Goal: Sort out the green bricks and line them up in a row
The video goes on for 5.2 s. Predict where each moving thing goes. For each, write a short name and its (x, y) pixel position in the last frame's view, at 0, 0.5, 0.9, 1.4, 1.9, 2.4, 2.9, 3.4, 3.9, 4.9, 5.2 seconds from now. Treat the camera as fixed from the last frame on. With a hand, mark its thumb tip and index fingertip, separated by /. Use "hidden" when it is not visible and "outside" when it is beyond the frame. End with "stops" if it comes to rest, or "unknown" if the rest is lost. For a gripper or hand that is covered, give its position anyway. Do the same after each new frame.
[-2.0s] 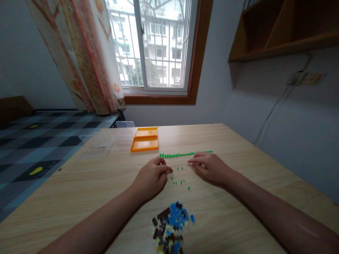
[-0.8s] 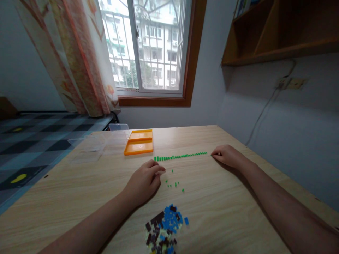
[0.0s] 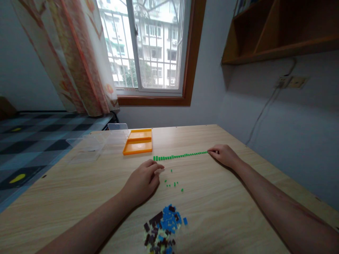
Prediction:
small green brick: (172, 171) (172, 171) (172, 171) (177, 172) (207, 159) (208, 152) stops
small green brick: (182, 190) (182, 190) (182, 190) (182, 190) (182, 190) (182, 190) (182, 190) (182, 190) (182, 190) (197, 184) (211, 163)
left hand: (158, 172)/(164, 170) (159, 175)/(166, 174) (160, 178)/(172, 174) (160, 175)/(168, 174) (157, 175)/(166, 175) (157, 176)/(165, 175) (158, 175)/(166, 175) (158, 175)/(165, 176) (158, 175)/(166, 175) (158, 175)/(165, 176) (157, 176)/(165, 178)
right hand: (209, 152)/(207, 153) (208, 152)/(205, 152) (179, 175)/(173, 173) (182, 175)/(177, 176) (210, 158)/(208, 161) (210, 151)/(209, 153) (210, 151)/(208, 153) (210, 151)/(208, 152) (191, 179)/(189, 181) (202, 186)/(198, 189) (214, 164)/(212, 166)

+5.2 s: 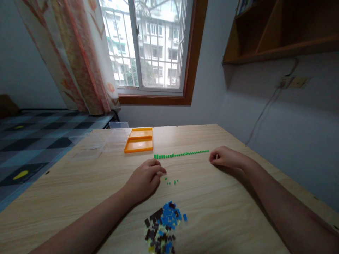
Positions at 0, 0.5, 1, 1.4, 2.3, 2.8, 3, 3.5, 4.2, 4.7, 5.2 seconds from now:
small green brick: (211, 162) (212, 154) (211, 153) (211, 152) stops
small green brick: (175, 183) (175, 183) (175, 183) (175, 183) (175, 183) (175, 183) (175, 183) (175, 183) (174, 184) (178, 185) (214, 148)
left hand: (158, 174)/(166, 175) (157, 173)/(165, 175) (156, 176)/(163, 179) (155, 176)/(159, 181) (155, 176)/(159, 181) (156, 176)/(159, 181) (156, 176)/(160, 181) (157, 177)/(164, 181) (159, 176)/(167, 179) (157, 175)/(167, 176) (157, 175)/(166, 176)
right hand: (214, 162)/(211, 165) (215, 153)/(213, 154) (213, 152)/(211, 153) (214, 153)/(210, 154) (211, 149)/(209, 151) (211, 149)/(209, 151) (211, 149)/(209, 151) (205, 148)/(202, 148) (180, 187)/(176, 188) (181, 187)/(179, 189) (215, 148)/(213, 149)

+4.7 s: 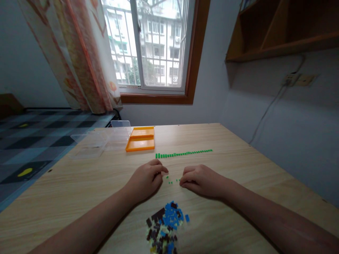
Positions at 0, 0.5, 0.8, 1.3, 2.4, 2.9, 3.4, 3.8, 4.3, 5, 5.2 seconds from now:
small green brick: (180, 184) (217, 148) (216, 150) (215, 151) (213, 149) (213, 149) (213, 150) (213, 150) (213, 150) (213, 150) hidden
small green brick: (167, 177) (167, 177) (167, 177) (167, 177) (167, 177) (167, 177) (167, 177) (174, 176) (175, 176) (189, 171) (205, 164)
right hand: (183, 186)/(181, 189) (217, 147)/(215, 148) (218, 149)/(217, 150) (217, 151)/(216, 152) (214, 150)/(212, 149) (214, 150)/(212, 149) (214, 148)/(213, 149) (187, 169)/(183, 171) (181, 177)/(178, 181) (193, 171)/(191, 174) (207, 164)/(205, 167)

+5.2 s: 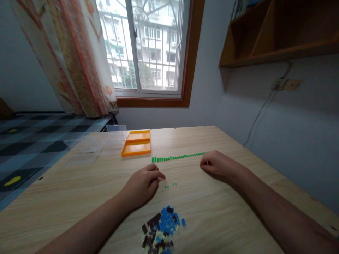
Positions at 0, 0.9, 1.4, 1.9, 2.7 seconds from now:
small green brick: (201, 167) (210, 152) stops
left hand: (156, 179)/(165, 180) (156, 178)/(163, 182) (156, 178)/(163, 182) (155, 179)/(163, 182) (164, 187)/(169, 187)
right hand: (203, 167)/(201, 170) (211, 151)/(209, 153) (210, 151)/(209, 153) (211, 151)/(209, 151) (175, 189)/(170, 188)

